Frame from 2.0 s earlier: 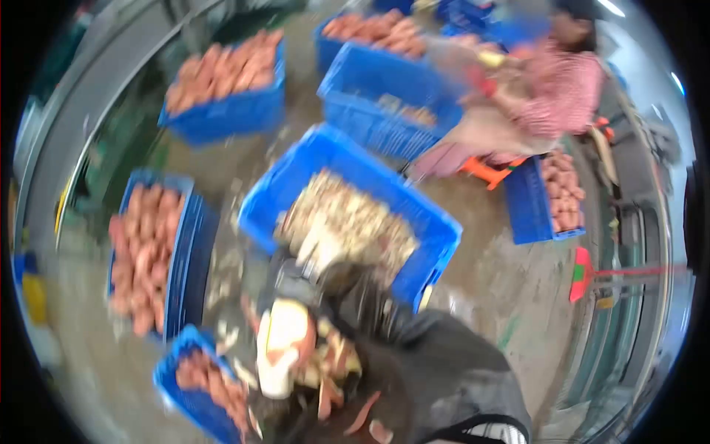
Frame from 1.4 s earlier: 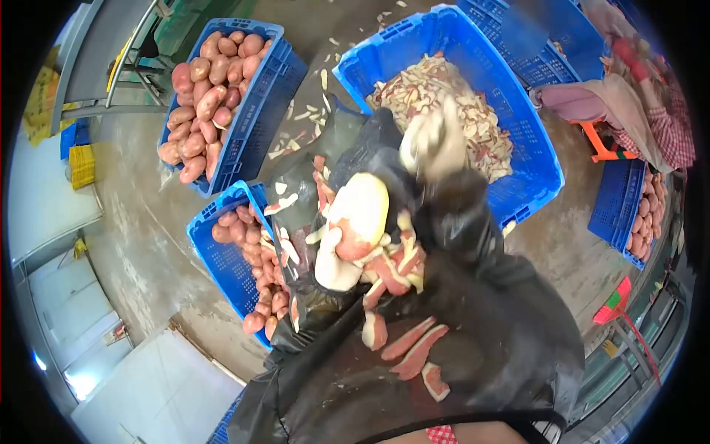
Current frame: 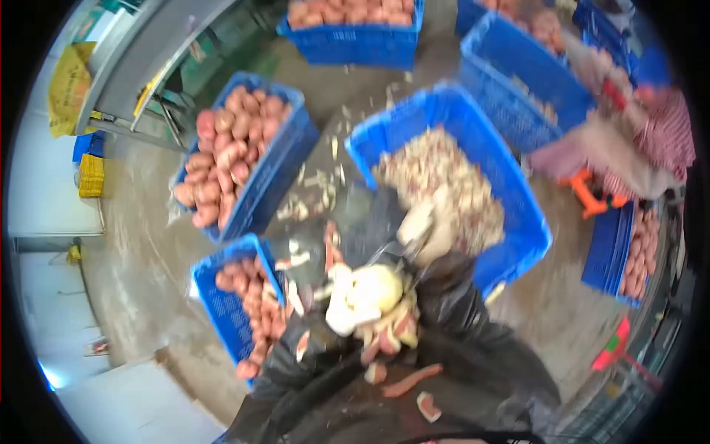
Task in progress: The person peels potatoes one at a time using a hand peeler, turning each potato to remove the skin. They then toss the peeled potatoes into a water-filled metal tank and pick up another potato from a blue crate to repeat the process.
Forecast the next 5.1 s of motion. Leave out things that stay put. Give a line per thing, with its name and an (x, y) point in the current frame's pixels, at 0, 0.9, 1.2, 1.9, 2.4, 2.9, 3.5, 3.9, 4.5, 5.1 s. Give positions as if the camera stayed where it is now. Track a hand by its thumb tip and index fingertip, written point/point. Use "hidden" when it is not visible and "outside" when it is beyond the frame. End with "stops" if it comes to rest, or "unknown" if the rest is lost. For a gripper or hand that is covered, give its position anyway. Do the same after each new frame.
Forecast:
large red-skinned potato: (376, 289) (373, 280) (383, 288) (373, 272) (369, 273) (358, 269) (369, 264) (364, 261) (366, 270) (362, 269)
metal hand peeler: (397, 253) (392, 275) (399, 280) (382, 231) (394, 225) (370, 270) (388, 231) (372, 263) (377, 247) (383, 231)
left hand: (380, 311)/(374, 271) (388, 302)/(363, 254) (388, 299)/(392, 274) (379, 294)/(360, 245) (374, 292)/(350, 249) (379, 292)/(358, 250) (374, 289)/(355, 242) (364, 286)/(353, 238) (356, 286)/(350, 242) (339, 284)/(360, 253)
right hand: (442, 189)/(430, 208) (423, 202)/(405, 217) (444, 205)/(417, 225) (427, 181)/(418, 196) (439, 174)/(427, 190) (411, 189)/(398, 211) (428, 173)/(417, 193) (422, 185)/(413, 210) (449, 175)/(437, 199) (424, 175)/(413, 194)

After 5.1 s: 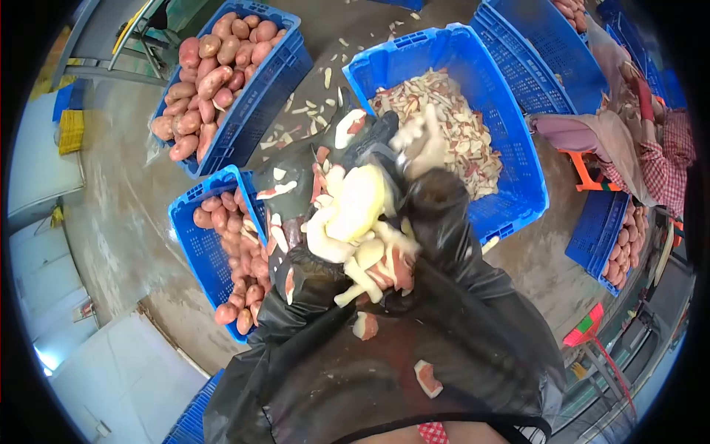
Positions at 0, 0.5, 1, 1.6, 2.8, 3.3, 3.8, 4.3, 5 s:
large red-skinned potato: (357, 203) (381, 219) (333, 224) hidden hidden hidden hidden hidden hidden
metal hand peeler: (383, 162) (403, 173) (423, 173) hidden hidden (637, 176) hidden hidden hidden
dark grey cloth: (372, 147) (372, 147) (372, 147) (372, 147) (612, 148) (619, 78) hidden hidden hidden
pile of potato peels: (383, 264) (383, 264) (383, 264) (391, 258) (505, 112) hidden hidden hidden hidden
left hand: (331, 219)/(355, 185) (374, 240)/(376, 194) (328, 227)/(312, 162) (374, 283)/(357, 224) (507, 62)/(535, 76) outside unknown
right hand: (434, 107)/(421, 125) (454, 115)/(442, 133) (475, 119)/(467, 133) (512, 127)/(492, 145) (626, 156)/(626, 163) (625, 59)/(630, 73) outside outside outside

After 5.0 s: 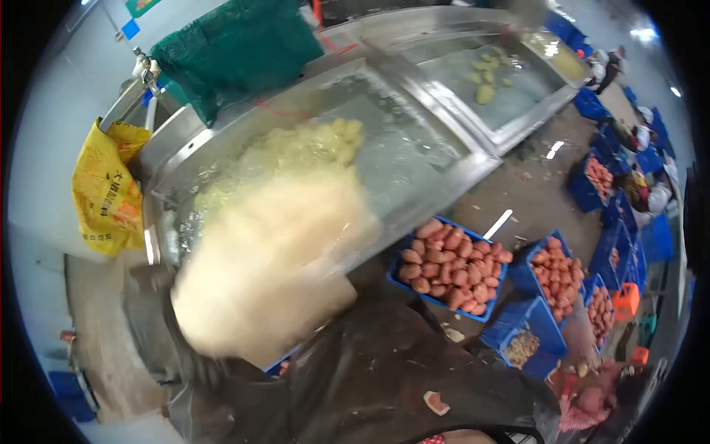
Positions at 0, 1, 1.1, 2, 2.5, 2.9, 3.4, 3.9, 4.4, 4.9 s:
dark grey cloth: hidden (439, 407) (425, 412) outside outside outside outside outside stops
left hand: (317, 279)/(337, 225) outside outside outside outside outside outside outside outside outside
right hand: (436, 331)/(443, 328) (460, 430)/(468, 425) (457, 440)/(462, 436) outside outside outside outside/(468, 442) (527, 443)/(532, 443) (494, 429)/(503, 423) (448, 429)/(455, 421)

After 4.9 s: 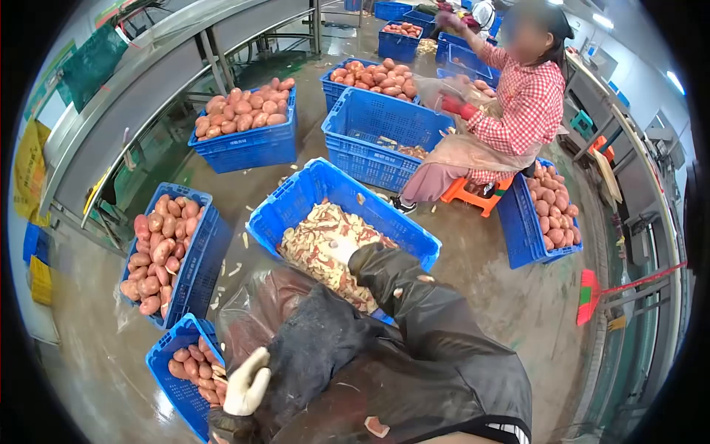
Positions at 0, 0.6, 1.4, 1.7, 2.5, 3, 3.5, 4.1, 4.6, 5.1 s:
small red-skinned potato: hidden hidden (203, 374) (188, 324) (309, 318) (303, 310) (289, 301) (292, 299) (288, 290) (297, 296)
metal hand peeler: hidden hidden hidden hidden (445, 238) (318, 203) (302, 246) (309, 270) (288, 289) (303, 291)
left hand: (267, 375)/(263, 356) (232, 370)/(222, 367) (207, 370)/(198, 363) (198, 359)/(190, 316) (321, 331)/(299, 299) (317, 336)/(299, 299) (300, 318)/(277, 287) (301, 315)/(281, 288) (306, 304)/(292, 281) (307, 311)/(292, 284)
right hand: (321, 248)/(322, 231) (353, 171)/(351, 162) (267, 270)/(269, 264) (279, 246)/(274, 244) (496, 214)/(486, 208) (316, 151)/(324, 130) (325, 177)/(312, 195) (338, 223)/(331, 240) (312, 239)/(305, 254) (324, 238)/(316, 253)

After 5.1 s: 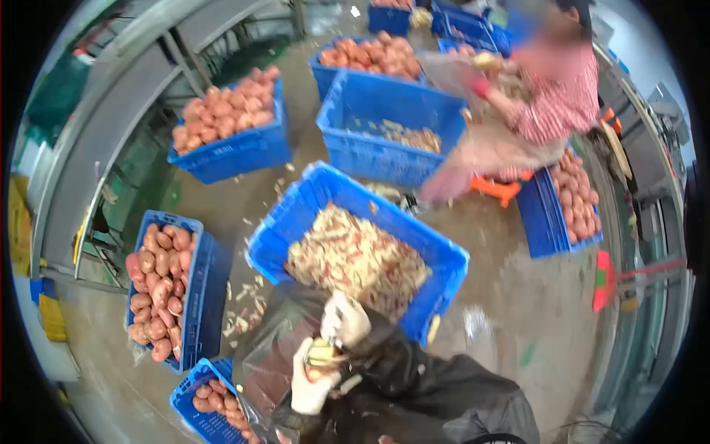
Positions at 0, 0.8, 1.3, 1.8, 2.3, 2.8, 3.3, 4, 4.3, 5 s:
small red-skinned potato: (322, 359) (319, 360) (314, 354) (314, 355) (313, 358) (331, 364) (334, 364) (333, 373) (322, 372) (326, 366)
metal hand peeler: (327, 352) (329, 314) (324, 325) (319, 338) (314, 349) (340, 327) (344, 313) (342, 331) (343, 350) (341, 341)
left hand: (336, 376)/(314, 344) (338, 374)/(306, 354) (329, 370)/(303, 344) (298, 363)/(305, 349) (289, 359)/(314, 364) (338, 374)/(314, 357) (343, 375)/(314, 359) (346, 375)/(328, 356) (340, 377)/(319, 358) (327, 380)/(311, 360)
right hand: (343, 286)/(336, 303) (341, 271)/(335, 288) (350, 271)/(340, 285) (327, 288)/(326, 299) (346, 276)/(333, 291) (352, 274)/(347, 290) (360, 270)/(356, 280) (353, 276)/(346, 291) (366, 273)/(352, 289) (352, 278)/(345, 298)

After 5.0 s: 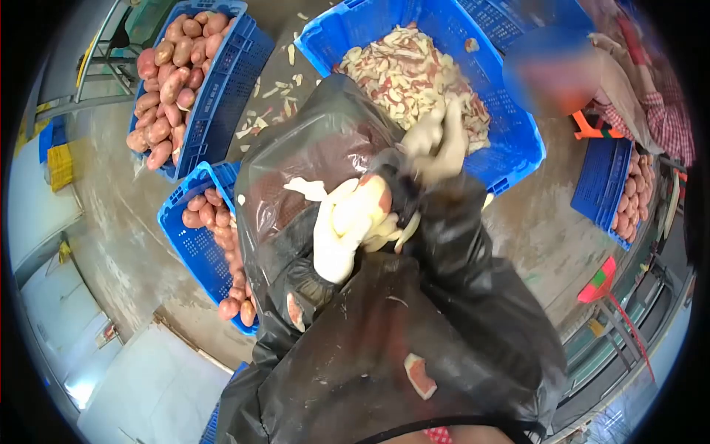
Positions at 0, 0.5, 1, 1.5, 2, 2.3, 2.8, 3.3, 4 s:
small red-skinned potato: (369, 201) (354, 199) (323, 215) (289, 189) (340, 208) (338, 233) (322, 242) (355, 205) (356, 197)
metal hand peeler: (397, 172) (402, 179) (407, 186) hidden hidden hidden hidden (367, 197) (353, 200)
dark grey cloth: (399, 200) (399, 200) (373, 211) (322, 238) (391, 236) (391, 236) (391, 236) (391, 236) hidden
left hand: (366, 222)/(351, 185) (327, 194)/(349, 181) (303, 224)/(324, 191) (288, 200)/(289, 183) (323, 220)/(336, 194) (337, 251)/(333, 211) (320, 257)/(317, 209) (357, 216)/(338, 200) (373, 223)/(365, 160)
right hand: (447, 99)/(428, 119) (437, 98)/(419, 109) (400, 192)/(398, 168) (368, 206)/(348, 173) (431, 303)/(410, 296) (370, 174)/(359, 151) (425, 286)/(418, 287) (429, 113)/(397, 122) (427, 99)/(399, 111)

